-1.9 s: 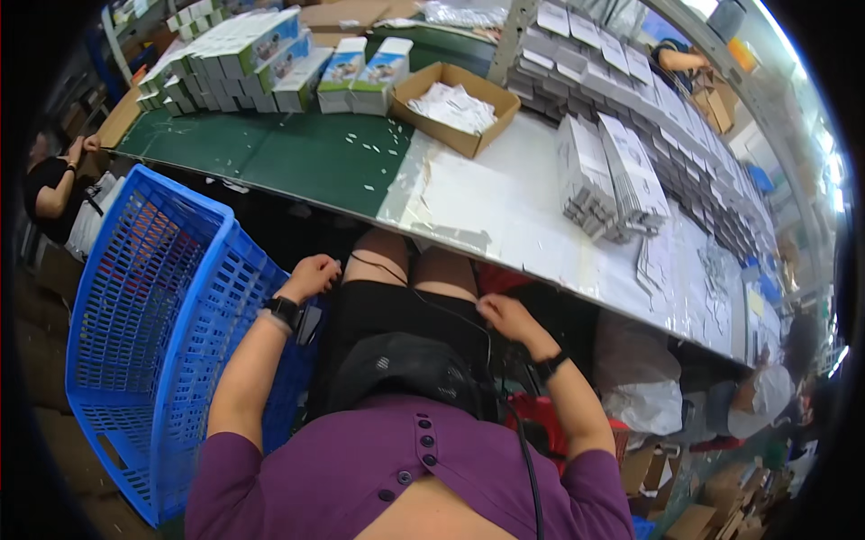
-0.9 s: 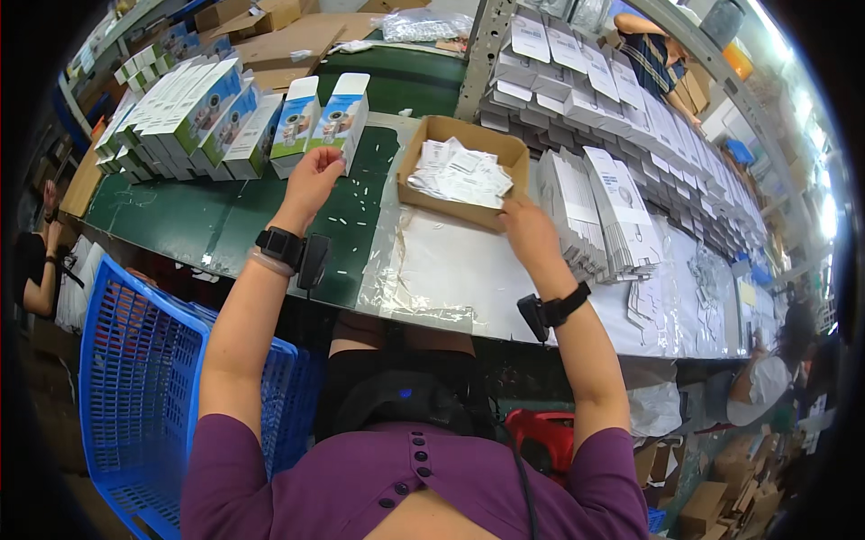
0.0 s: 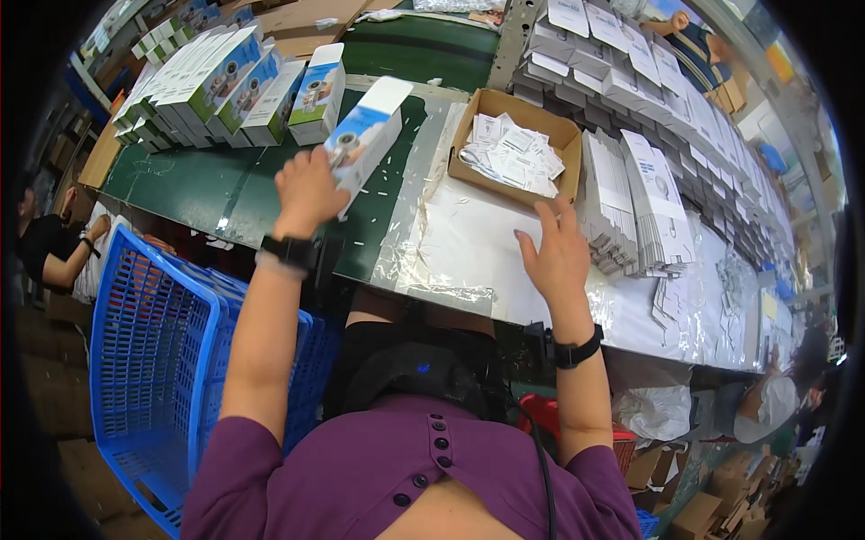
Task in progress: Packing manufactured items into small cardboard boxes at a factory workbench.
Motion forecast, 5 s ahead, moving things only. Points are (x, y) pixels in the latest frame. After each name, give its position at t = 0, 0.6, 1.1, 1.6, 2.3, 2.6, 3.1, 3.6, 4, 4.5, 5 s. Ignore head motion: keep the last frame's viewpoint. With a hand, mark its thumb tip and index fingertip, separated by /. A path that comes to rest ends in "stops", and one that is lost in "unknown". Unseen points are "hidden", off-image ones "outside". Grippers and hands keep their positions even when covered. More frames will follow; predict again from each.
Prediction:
blue, green and white product box: (355, 146) (338, 224) (383, 236) (378, 248) (411, 246) (426, 237) (429, 234) (354, 238) (349, 243) (384, 213) (372, 227)
plastic tray with white handheld fan: hidden hidden hidden (375, 250) hidden hidden hidden (450, 266) (446, 271) (465, 223) (455, 239)
left hand: (338, 193)/(321, 155) (318, 280)/(291, 218) (345, 273)/(344, 195) (364, 299)/(355, 204) (403, 285)/(411, 206) (426, 267)/(446, 200) (423, 265)/(447, 205) (358, 279)/(375, 210) (355, 280)/(371, 211) (415, 242)/(426, 180) (414, 265)/(421, 201)
right hand: (525, 235)/(542, 205) (472, 284)/(486, 249) (426, 279)/(435, 270) (437, 290)/(439, 260) (437, 293)/(455, 245) (484, 264)/(468, 259) (490, 276)/(487, 260) (511, 307)/(511, 299) (511, 310)/(510, 301) (512, 254)/(513, 244) (510, 275)/(507, 261)

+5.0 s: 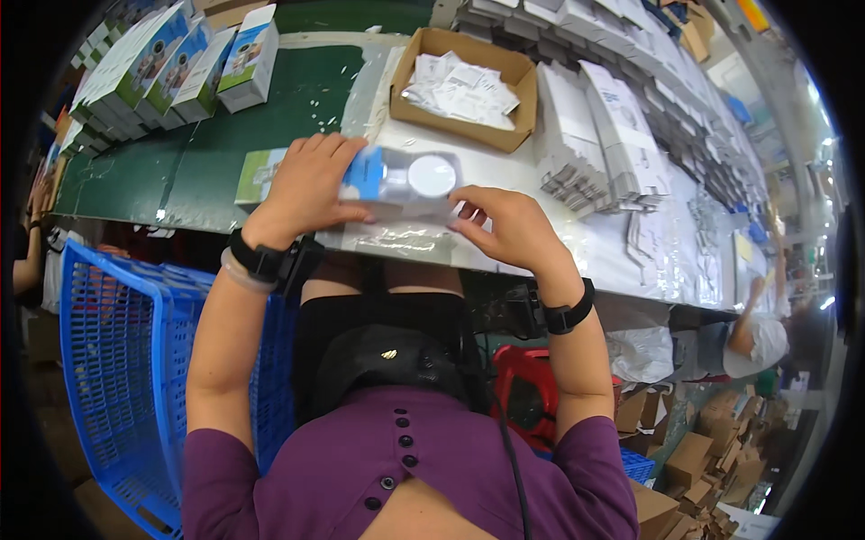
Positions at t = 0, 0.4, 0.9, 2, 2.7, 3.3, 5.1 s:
blue, green and white product box: (311, 178) (313, 190) (310, 193) (311, 197) (314, 197) (315, 194) (415, 169)
plastic tray with white handheld fan: (406, 181) (415, 207) (415, 207) (415, 207) (415, 207) (417, 204) hidden
small white leaflet: hidden hidden hidden (491, 126) (425, 198) hidden hidden
left hand: (363, 216)/(364, 144) (369, 235)/(372, 157) (372, 235)/(373, 159) (413, 192)/(389, 128) (360, 182)/(345, 154) (372, 207)/(355, 145) (364, 102)/(397, 82)
right hand: (470, 216)/(466, 201) (490, 108)/(497, 95) (498, 118)/(503, 102) (512, 143)/(512, 126) (450, 190)/(455, 192) (449, 242)/(444, 224) (436, 114)/(430, 89)

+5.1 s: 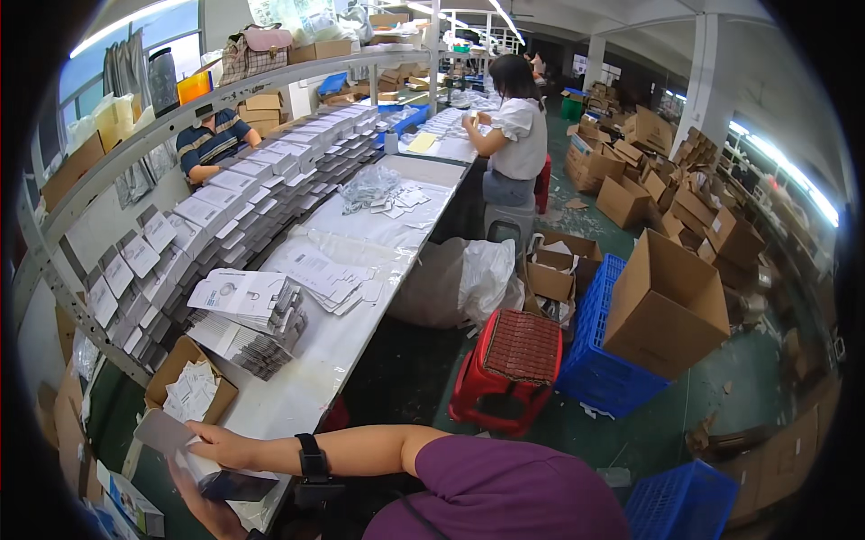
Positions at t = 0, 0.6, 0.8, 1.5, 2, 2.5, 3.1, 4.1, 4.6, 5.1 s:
blue, green and white product box: (216, 475) (217, 481) (218, 486) (212, 487) (218, 491) (210, 496) (223, 472) (215, 497) stops
left hand: (176, 476)/(170, 449) (177, 475)/(162, 456) (179, 470)/(165, 453) (171, 486)/(160, 474) (163, 501)/(146, 486) (157, 497)/(142, 483) (193, 487)/(165, 460) (205, 475)/(188, 463) stops
right hand: (187, 448)/(173, 441) (183, 451)/(176, 449) (179, 447)/(179, 451) (184, 456)/(178, 462) (175, 474)/(172, 480) (172, 466)/(168, 471) (195, 447)/(181, 446) (216, 473)/(197, 460) stops

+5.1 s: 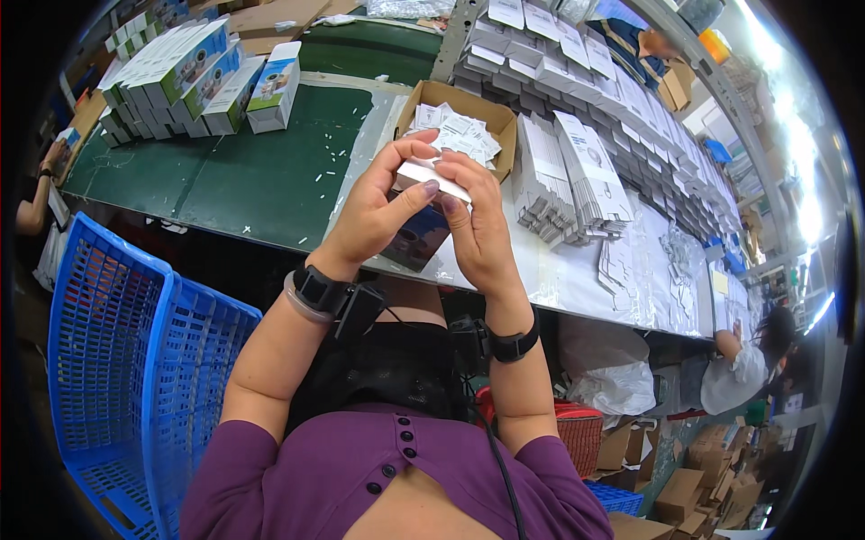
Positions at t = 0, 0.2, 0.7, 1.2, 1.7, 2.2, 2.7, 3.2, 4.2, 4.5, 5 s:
left hand: (429, 187)/(431, 153) (418, 192)/(432, 148) (395, 200)/(417, 168) (410, 207)/(413, 179) (412, 206)/(412, 180) (404, 195)/(411, 173) (402, 184)/(416, 161) (401, 171)/(419, 159) (417, 205)/(429, 176) (414, 195)/(431, 187) (413, 186)/(428, 175)
right hand: (440, 200)/(441, 170) (445, 198)/(441, 171) (441, 208)/(433, 181) (426, 223)/(429, 183) (423, 222)/(428, 183) (424, 220)/(426, 186) (423, 223)/(423, 189) (438, 216)/(434, 186) (460, 201)/(451, 180) (462, 207)/(452, 186) (438, 224)/(440, 210)

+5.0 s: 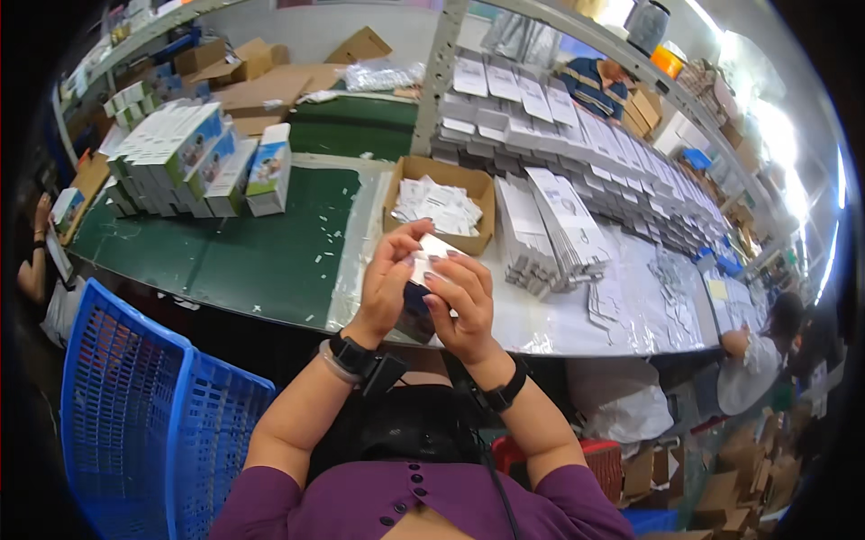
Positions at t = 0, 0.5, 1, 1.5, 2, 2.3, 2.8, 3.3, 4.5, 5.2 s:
blue, green and white product box: (426, 285) (420, 287) (426, 291) (448, 299) (432, 290) (432, 300) (439, 288) (421, 293) (414, 295) (414, 290)
left hand: (407, 262)/(418, 251) (409, 276)/(415, 247) (409, 292)/(416, 250) (435, 291)/(440, 244) (418, 281)/(427, 243) (422, 284)/(431, 244) (427, 283)/(432, 240) (388, 267)/(399, 233) (388, 265)/(393, 235) (385, 260)/(387, 233)
right hand: (431, 294)/(431, 282) (435, 266)/(431, 264) (425, 266)/(422, 257) (446, 296)/(443, 268) (447, 261)/(437, 251) (444, 287)/(437, 264) (452, 296)/(439, 262) (415, 293)/(409, 260) (411, 304)/(410, 267) (406, 295)/(407, 265)

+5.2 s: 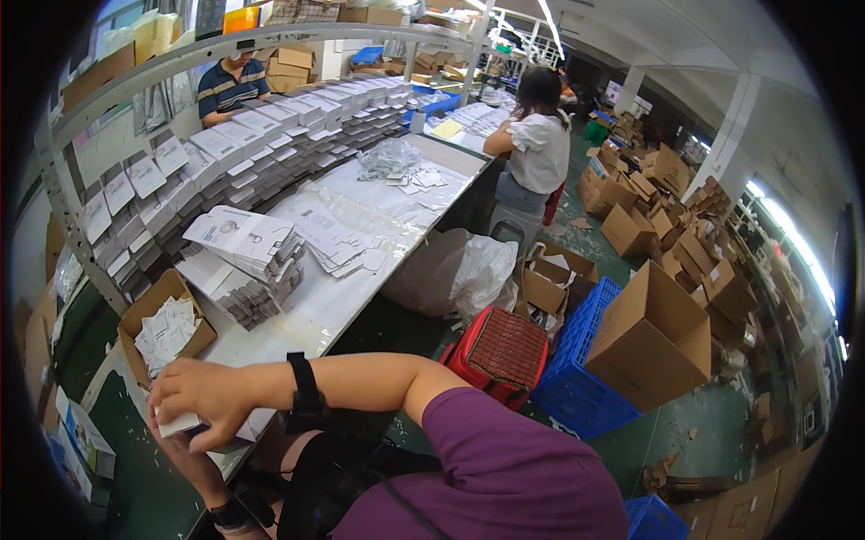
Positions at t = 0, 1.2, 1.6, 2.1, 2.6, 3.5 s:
blue, green and white product box: (200, 425) (131, 502) outside outside hidden hidden
left hand: (169, 427)/(156, 404) (239, 429)/(194, 397) (219, 434)/(167, 417) (176, 524)/(142, 505) (208, 521)/(162, 520) (209, 534)/outside
right hand: (192, 442)/(168, 425) (168, 449)/(144, 427) (177, 448)/(128, 413) (174, 446)/(140, 401) (176, 457)/(138, 417) (179, 523)/(141, 483)

